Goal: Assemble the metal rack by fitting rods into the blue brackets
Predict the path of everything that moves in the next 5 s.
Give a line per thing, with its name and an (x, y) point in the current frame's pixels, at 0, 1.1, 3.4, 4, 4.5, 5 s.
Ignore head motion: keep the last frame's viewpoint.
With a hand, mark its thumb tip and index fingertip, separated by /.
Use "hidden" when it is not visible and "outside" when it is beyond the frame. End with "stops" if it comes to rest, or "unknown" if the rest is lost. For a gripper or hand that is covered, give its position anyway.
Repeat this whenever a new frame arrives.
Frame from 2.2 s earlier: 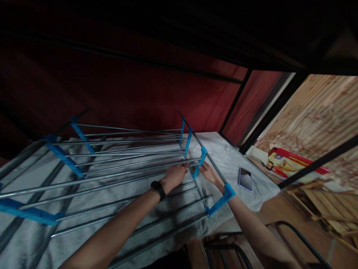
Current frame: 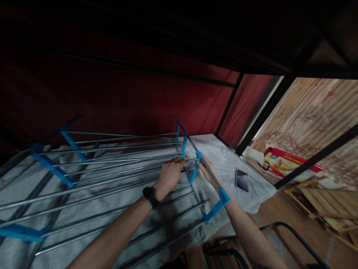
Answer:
thin metal rod: (103, 192) (103, 195) (81, 184) stops
left hand: (181, 165)/(185, 162) (181, 165)/(184, 163) (176, 144)/(179, 143) (178, 142)/(181, 143) (179, 140)/(183, 140) (179, 138)/(184, 138)
right hand: (198, 163)/(195, 156) (198, 163)/(195, 157) (188, 139)/(184, 137) stops

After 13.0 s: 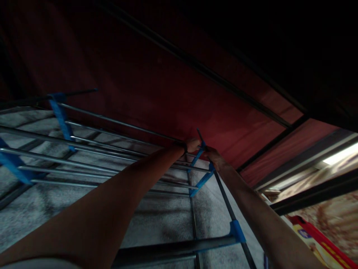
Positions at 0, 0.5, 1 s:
rack side frame with blue brackets: (218, 202) (217, 206) (216, 209)
thin metal rod: (131, 126) (132, 126) (140, 137)
left hand: (199, 150)/(198, 151) (198, 150)/(201, 148) (164, 188)/(180, 188)

